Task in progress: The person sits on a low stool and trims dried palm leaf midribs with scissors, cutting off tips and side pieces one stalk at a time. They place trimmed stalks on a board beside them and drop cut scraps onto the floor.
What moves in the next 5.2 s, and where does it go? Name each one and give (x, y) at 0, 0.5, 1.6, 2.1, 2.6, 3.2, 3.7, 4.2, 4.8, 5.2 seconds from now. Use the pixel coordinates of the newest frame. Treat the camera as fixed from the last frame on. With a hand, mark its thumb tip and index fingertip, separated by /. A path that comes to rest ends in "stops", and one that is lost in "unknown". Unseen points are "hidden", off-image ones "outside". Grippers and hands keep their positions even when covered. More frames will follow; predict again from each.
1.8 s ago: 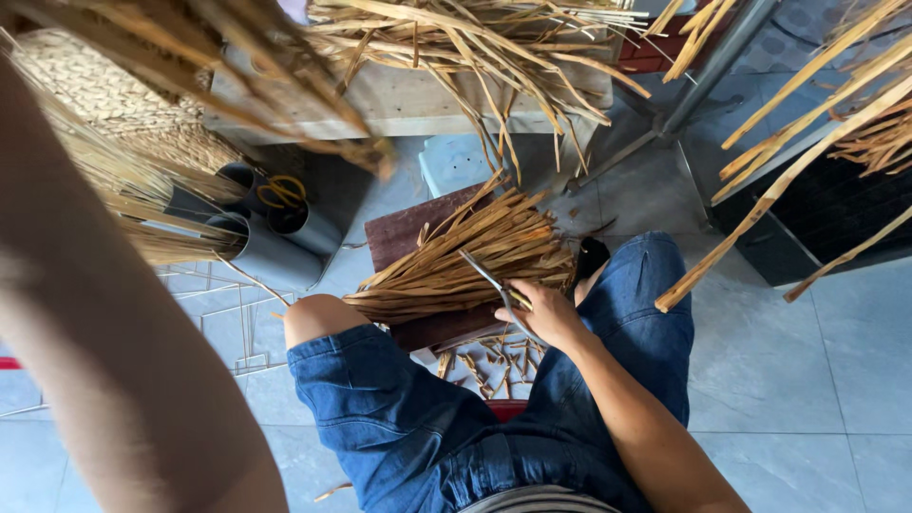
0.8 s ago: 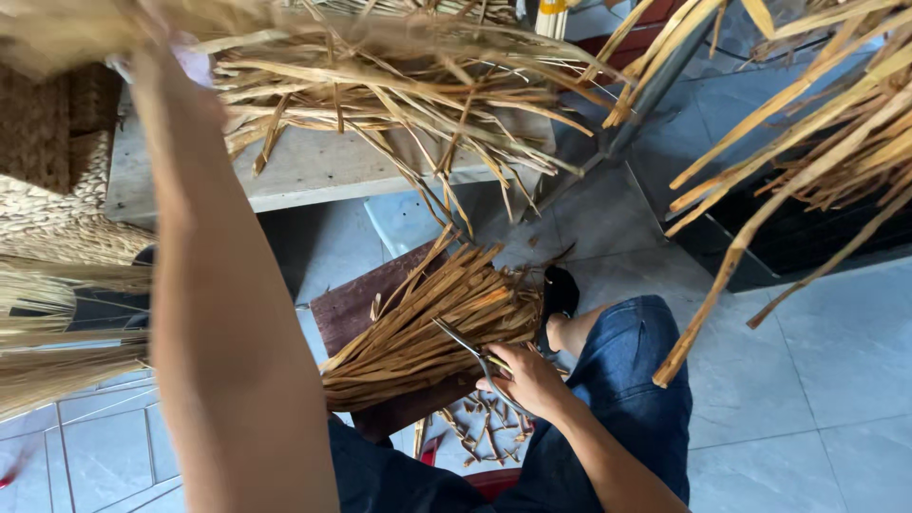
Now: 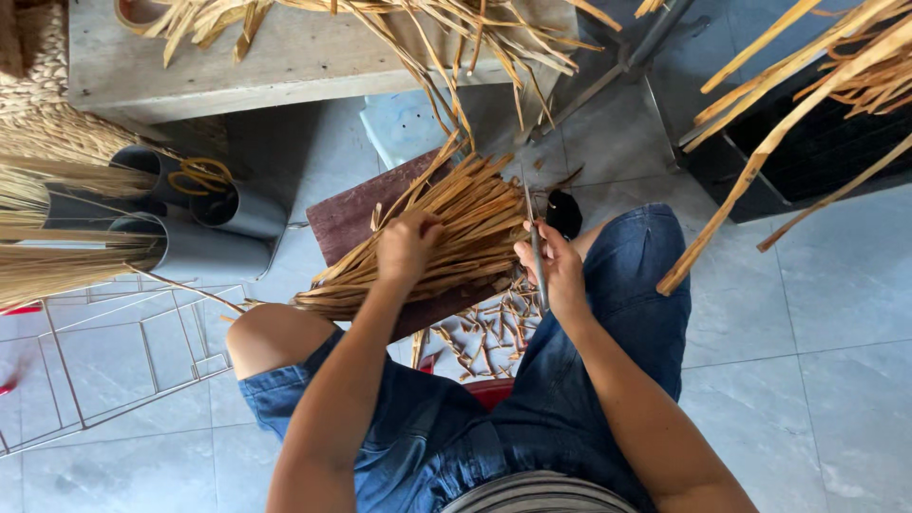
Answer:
metal scissors: (536, 245) (565, 272) (572, 243) (604, 231) (638, 225) (714, 205) (745, 212) (702, 225) (722, 236) (748, 230)
bunch of dried stalks: hidden hidden (542, 218) (582, 212) (616, 212) (573, 188) (644, 174) (645, 201) (662, 198) (675, 190)
left hand: (447, 218)/(439, 210) (477, 244)/(463, 237) (537, 224)/(547, 225) (576, 214)/(591, 217) (617, 219)/(622, 227) (594, 189)/(584, 183) (633, 186)/(629, 163) (647, 220)/(635, 187) (655, 217)/(645, 183) (667, 212)/(659, 182)
right hand: (513, 240)/(520, 214) (545, 273)/(551, 247) (551, 278)/(579, 229) (579, 265)/(619, 214) (615, 252)/(649, 209) (688, 227)/(693, 205) (724, 222)/(717, 206) (682, 253)/(687, 230) (697, 265)/(704, 239) (722, 265)/(732, 229)

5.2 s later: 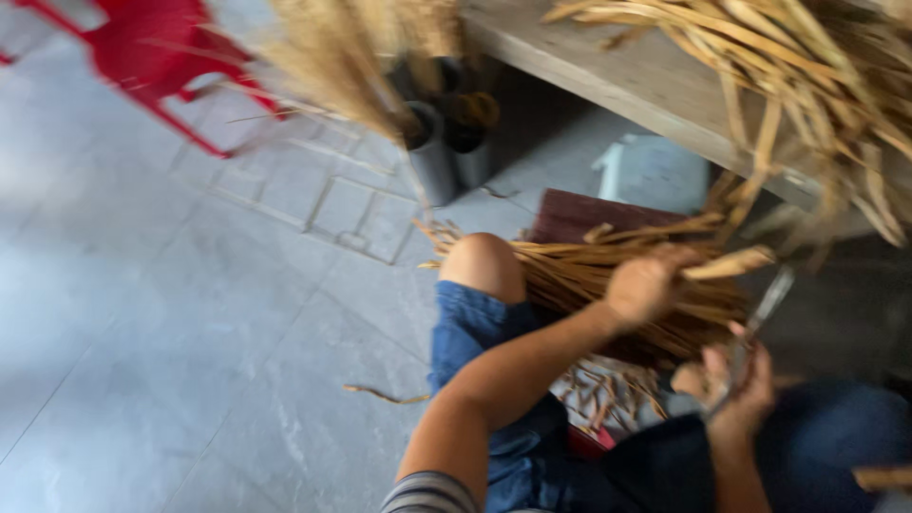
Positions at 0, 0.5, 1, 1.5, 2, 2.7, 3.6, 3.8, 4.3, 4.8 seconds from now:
metal scissors: (747, 336) (743, 356) (748, 366) (764, 378) (809, 385) (825, 396) (757, 383) (770, 387) (772, 394) (849, 412)
bunch of dried stalks: (708, 268) (707, 298) (717, 327) (735, 342) (704, 314) (666, 342) (733, 320) (734, 322) (748, 342) (723, 311)
left hand: (692, 281)/(700, 255) (714, 309)/(725, 307) (727, 341)/(738, 333) (741, 354)/(737, 357) (710, 322)/(701, 309) (656, 346)/(649, 335) (758, 346)/(751, 337) (753, 350)/(749, 341) (755, 375)/(755, 358) (720, 336)/(708, 326)
right hand: (708, 350)/(735, 329) (702, 366)/(756, 347) (707, 375)/(764, 357) (727, 380)/(763, 363) (775, 379)/(786, 370) (798, 390)/(799, 378) (719, 392)/(767, 371) (730, 393)/(773, 371) (737, 395)/(766, 375) (818, 407)/(818, 394)

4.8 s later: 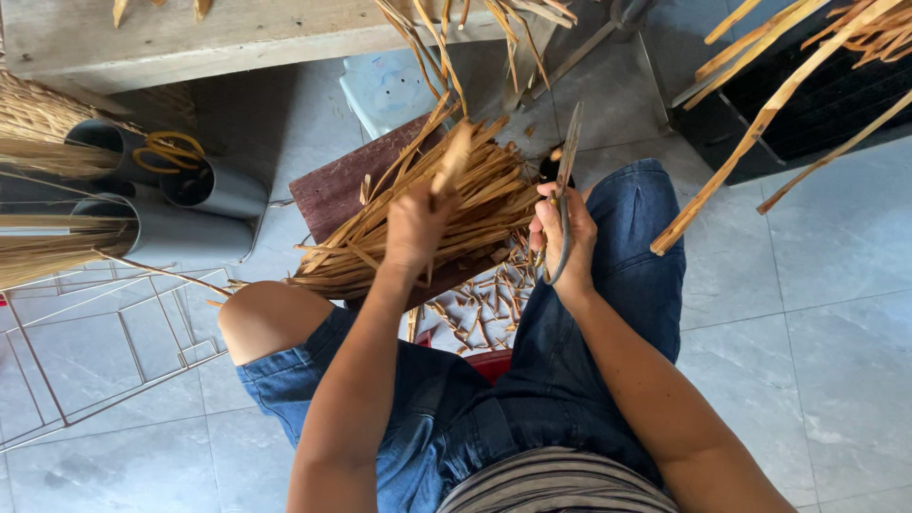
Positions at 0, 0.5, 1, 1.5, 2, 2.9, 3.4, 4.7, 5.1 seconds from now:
metal scissors: (561, 190) (566, 193) (530, 210) (531, 209) (538, 208) (581, 192) (549, 206) (576, 194) (537, 213)
bunch of dried stalks: (445, 174) (452, 169) (462, 181) (470, 195) (481, 194) (481, 196) (448, 175) stops
left hand: (457, 197)/(447, 195) (464, 194)/(458, 193) (477, 208)/(478, 195) (488, 223)/(486, 209) (493, 224)/(489, 215) (478, 229)/(469, 221) (461, 198)/(458, 198) (465, 210)/(461, 212) (466, 197)/(461, 192)
right hand: (540, 204)/(538, 191) (543, 204)/(542, 192) (508, 230)/(521, 195) (507, 231)/(520, 195) (517, 224)/(522, 203) (564, 196)/(555, 193) (536, 215)/(532, 197) (559, 207)/(551, 192) (519, 230)/(522, 202)

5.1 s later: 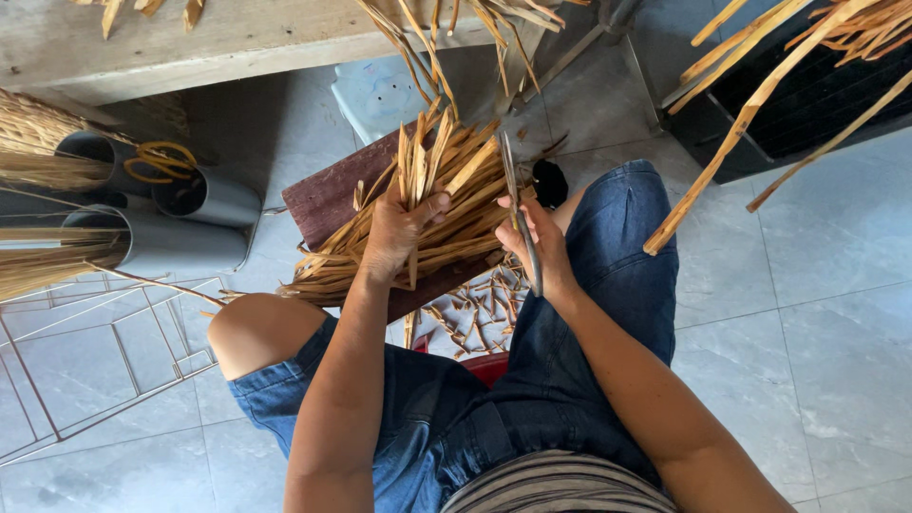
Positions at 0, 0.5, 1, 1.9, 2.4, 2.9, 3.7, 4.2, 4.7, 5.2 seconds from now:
metal scissors: (517, 211) (516, 215) (543, 201) (531, 209) (517, 219) (519, 218) (571, 194) (580, 191) (581, 192) (535, 208)
bunch of dried stalks: (425, 175) (427, 180) (397, 169) (428, 181) (446, 188) (464, 199) (498, 227) (485, 225) (480, 234) (427, 180)
left hand: (446, 196)/(441, 192) (447, 203)/(445, 197) (423, 192)/(414, 191) (439, 207)/(439, 201) (462, 217)/(458, 215) (482, 226)/(474, 224) (482, 254)/(470, 238) (459, 249)/(451, 238) (446, 249)/(437, 240) (438, 205)/(442, 198)
right hand: (500, 228)/(502, 200) (497, 234)/(498, 208) (525, 212)/(521, 204) (511, 224)/(517, 198) (493, 236)/(509, 200) (498, 229)/(506, 205) (566, 195)/(550, 191) (576, 193)/(556, 189) (578, 193)/(557, 190) (516, 225)/(518, 198)

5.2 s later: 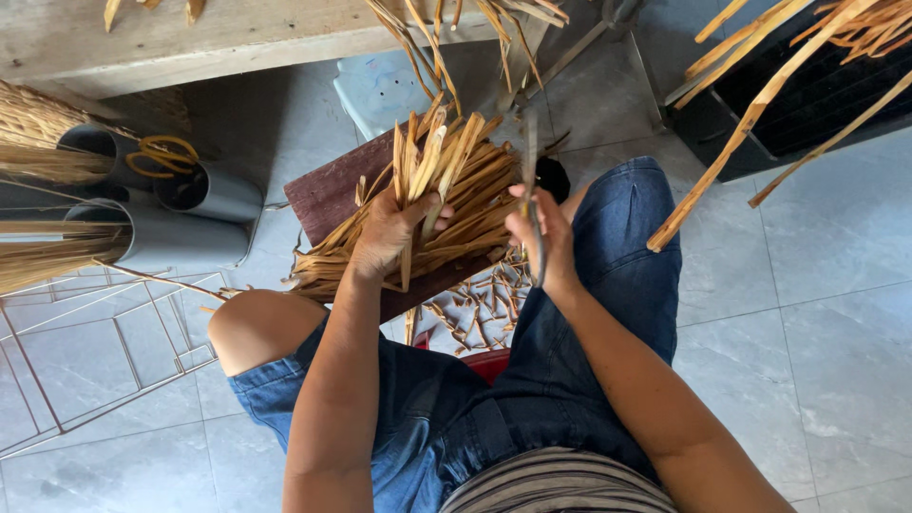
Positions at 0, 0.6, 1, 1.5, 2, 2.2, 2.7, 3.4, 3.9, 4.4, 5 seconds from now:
metal scissors: (530, 200) (517, 211) (516, 210) (523, 206) (563, 185) (576, 185) (589, 180) (540, 198) stops
bunch of dried stalks: (423, 171) (450, 181) (461, 186) (464, 184) (465, 184) (490, 209) (490, 201) (457, 183) (474, 179) (460, 176) (468, 179)
left hand: (434, 196)/(438, 190) (462, 210)/(464, 204) (472, 212)/(473, 209) (472, 211)/(474, 208) (478, 219)/(471, 212) (476, 238)/(462, 226) (474, 231)/(460, 225) (468, 220)/(464, 207) (479, 218)/(478, 198) (468, 210)/(474, 199) (484, 221)/(478, 206)
right hand: (511, 217)/(514, 190) (496, 225)/(502, 191) (493, 226)/(503, 192) (499, 224)/(506, 201) (540, 198)/(540, 190) (558, 191)/(553, 185) (575, 186)/(566, 181) (521, 212)/(524, 185) (519, 214)/(523, 188) (517, 216)/(519, 186) (509, 216)/(528, 183)

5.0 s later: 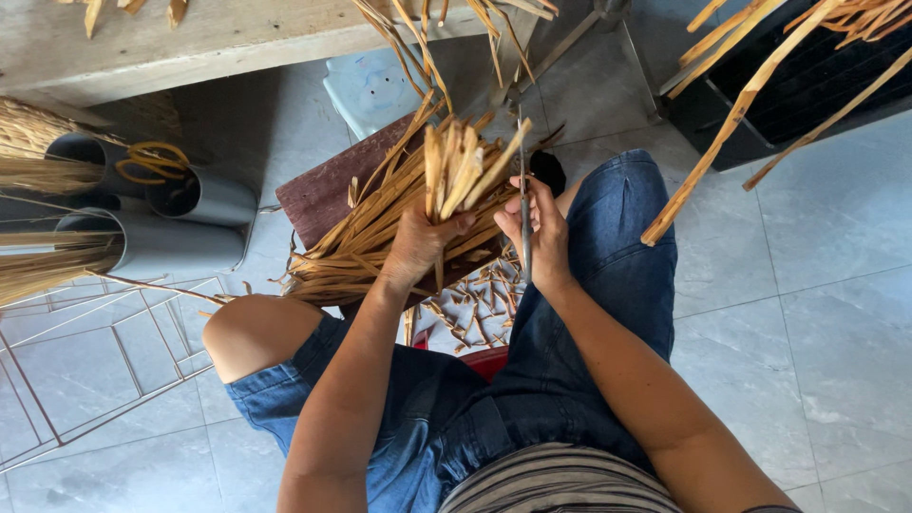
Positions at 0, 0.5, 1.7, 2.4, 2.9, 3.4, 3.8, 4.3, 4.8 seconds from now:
metal scissors: (523, 197) (526, 198) (454, 276) (436, 243) (423, 225) (438, 243) (573, 208) (663, 202) (579, 230)
bunch of dried stalks: (456, 178) (476, 191) outside outside outside hidden hidden hidden hidden
single dried stalk: hidden hidden hidden hidden hidden hidden hidden (438, 227) (418, 201)
left hand: (472, 220)/(466, 205) (485, 221)/(486, 210) unknown
right hand: (497, 214)/(515, 181) (501, 212)/(511, 190) (464, 300)/(445, 254) (444, 268)/(427, 219) (439, 250)/(420, 204) (446, 270)/(439, 226) (577, 220)/(564, 199) (691, 218)/(655, 188) (596, 250)/(574, 219)

